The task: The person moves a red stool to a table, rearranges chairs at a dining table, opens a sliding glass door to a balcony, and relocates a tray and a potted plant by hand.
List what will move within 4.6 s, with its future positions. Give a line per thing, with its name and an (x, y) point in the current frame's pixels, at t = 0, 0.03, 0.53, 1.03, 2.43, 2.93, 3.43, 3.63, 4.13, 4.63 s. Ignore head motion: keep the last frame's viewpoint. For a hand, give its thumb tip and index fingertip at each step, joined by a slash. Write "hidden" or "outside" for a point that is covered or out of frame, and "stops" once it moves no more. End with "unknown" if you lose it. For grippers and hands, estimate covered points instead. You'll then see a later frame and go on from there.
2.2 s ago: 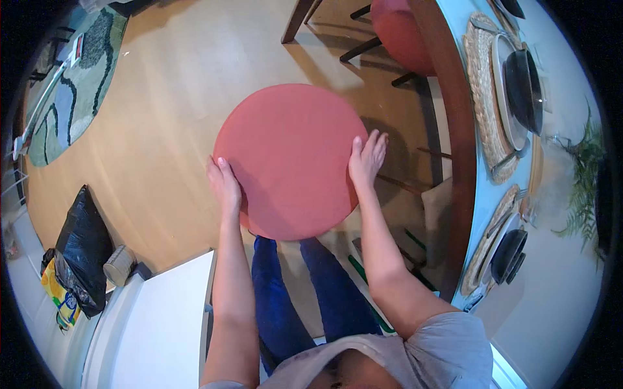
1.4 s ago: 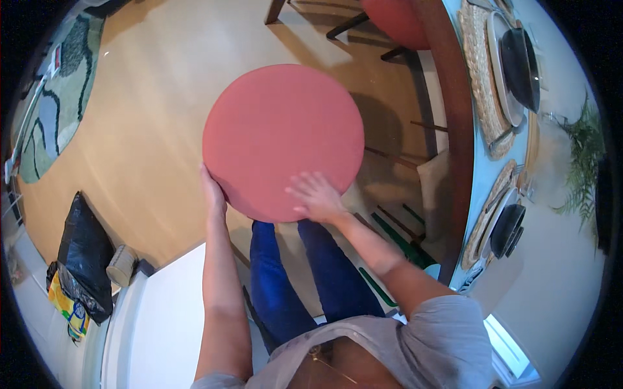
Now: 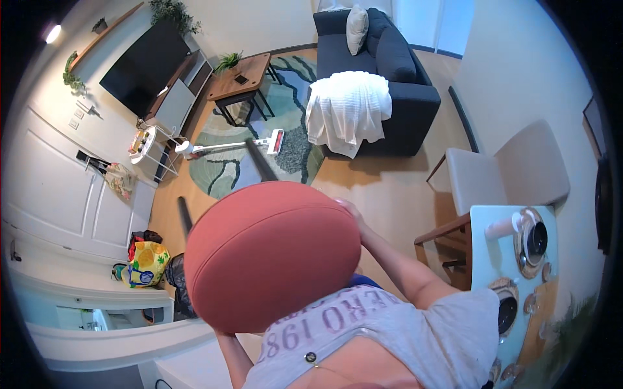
round red stool: (271, 253) (268, 245) (227, 137) (255, 54) (266, 8) (259, 12) (253, 16) (252, 16) (258, 15) (262, 11)
left hand: (210, 293)/(220, 283) (209, 290)/(219, 280) (197, 195)/(205, 190) (210, 87)/(216, 86) (254, 22)/(258, 22) (246, 26)/(250, 26) (238, 30)/(241, 31) (238, 29)/(239, 30) (248, 28)/(249, 28) (252, 24)/(252, 24)
right hand: (342, 202)/(328, 205) (334, 192)/(321, 196) (273, 100)/(265, 105) (310, 62)/(303, 65) (315, 10)/(314, 13) (289, 4)/(288, 8) (273, 6)/(272, 10) (269, 6)/(269, 10) stops

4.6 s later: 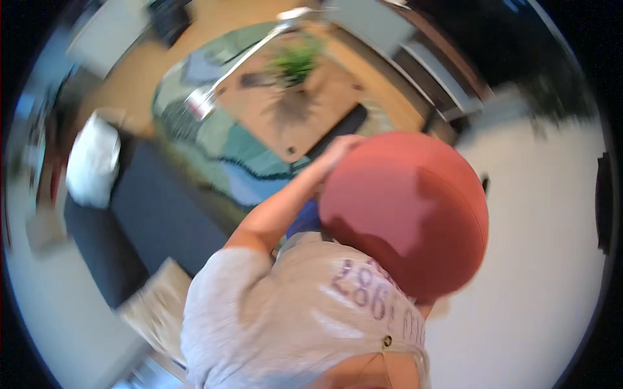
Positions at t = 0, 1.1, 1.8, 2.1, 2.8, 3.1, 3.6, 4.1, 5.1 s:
round red stool: (406, 214) (458, 156) (434, 165) (429, 168) (433, 174) (433, 175) (426, 167) stops
right hand: (455, 275)/(449, 263) (464, 198)/(456, 195) (458, 195)/(451, 189) (453, 196)/(446, 192) (451, 199)/(448, 204) (441, 203)/(444, 211) (381, 168)/(379, 172) (269, 140)/(271, 143) (159, 68)/(165, 68)

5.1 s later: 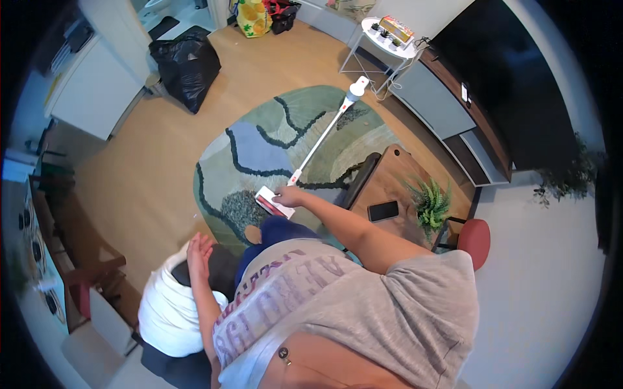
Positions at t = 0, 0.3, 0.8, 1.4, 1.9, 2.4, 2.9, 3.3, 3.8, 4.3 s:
left hand: (196, 236)/(200, 233) (162, 175)/(168, 174) (150, 113)/(156, 115) (231, 27)/(234, 33) (327, 19)/(328, 24) (372, 29)/(372, 35) (435, 38)/(435, 41) (436, 50)/(439, 53) (438, 55)/(441, 58) (418, 43)/(425, 41)
right hand: (271, 199)/(273, 194) (265, 167)/(271, 168) (224, 88)/(231, 90) (285, 63)/(290, 69) (333, 81)/(334, 88) (367, 63)/(368, 72) (374, 50)/(373, 58) (355, 48)/(351, 56) (332, 46)/(326, 54) (320, 47)/(313, 54)

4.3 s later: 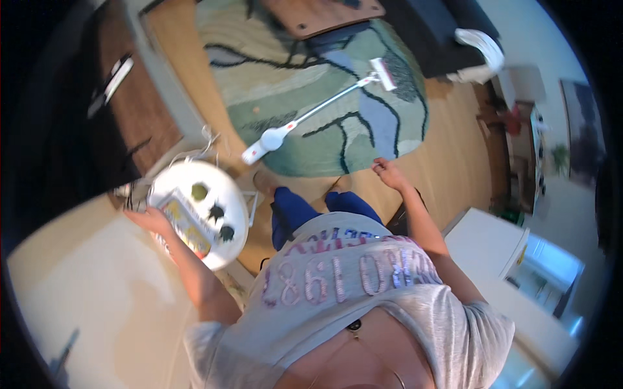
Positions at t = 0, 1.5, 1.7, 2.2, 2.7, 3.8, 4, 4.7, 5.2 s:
round red stool: (511, 121) (511, 121) (511, 121) (511, 121) (511, 121) (507, 136) (502, 147) (503, 151) (519, 147)
left hand: (148, 200)/(130, 203) (502, 137)/(504, 136) (504, 133)/(505, 131) (519, 122)/(519, 119) (530, 120)/(530, 119) (529, 120)/(530, 119) (518, 120)/(518, 116) (487, 140)/(486, 142) (507, 149)/(502, 148)
right hand: (374, 167)/(377, 163) (469, 210)/(465, 210) (483, 204)/(480, 204) (516, 156)/(513, 156) (504, 140)/(502, 141) (504, 155)/(499, 153) (510, 170)/(506, 169) (508, 156)/(503, 155) (520, 139)/(514, 137)

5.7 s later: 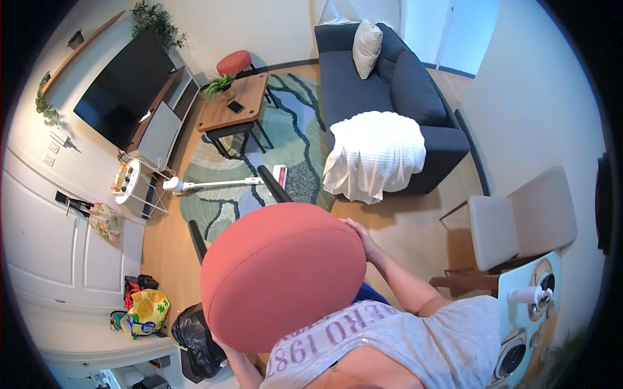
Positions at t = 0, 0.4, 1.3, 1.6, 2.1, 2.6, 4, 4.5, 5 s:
round red stool: (282, 274) (258, 173) (280, 40) (280, 28) (276, 27) (273, 51) stops
left hand: (212, 322)/(216, 308) (192, 242)/(199, 231) (245, 45)/(252, 47) (252, 36)/(258, 38) (252, 39)/(257, 41) (253, 58)/(257, 60) (297, 51)/(301, 47) (324, 67)/(332, 70) (335, 103)/(340, 109)
right hand: (352, 219)/(334, 223) (320, 145)/(307, 151) (339, 57)/(334, 59) (330, 34)/(326, 37) (313, 27)/(309, 30) (299, 48)/(296, 52) (318, 49)/(320, 54) (298, 76)/(300, 82) (270, 125)/(272, 130)

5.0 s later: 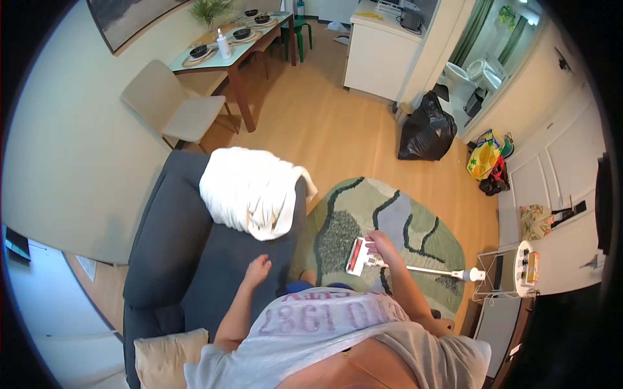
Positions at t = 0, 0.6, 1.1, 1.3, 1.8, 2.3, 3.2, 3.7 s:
left hand: (272, 263)/(269, 257) (312, 108)/(310, 108) (284, 104)/(281, 108) (298, 72)/(296, 75) (312, 45)/(309, 48) (285, 76)/(281, 81) (198, 138)/(198, 146) (200, 135)/(202, 143)
right hand: (369, 234)/(366, 235) (397, 143)/(395, 146) (346, 71)/(344, 73) (350, 58)/(349, 60) (339, 34)/(339, 38) (298, 43)/(297, 45) (226, 105)/(229, 109) (222, 117)/(228, 119)

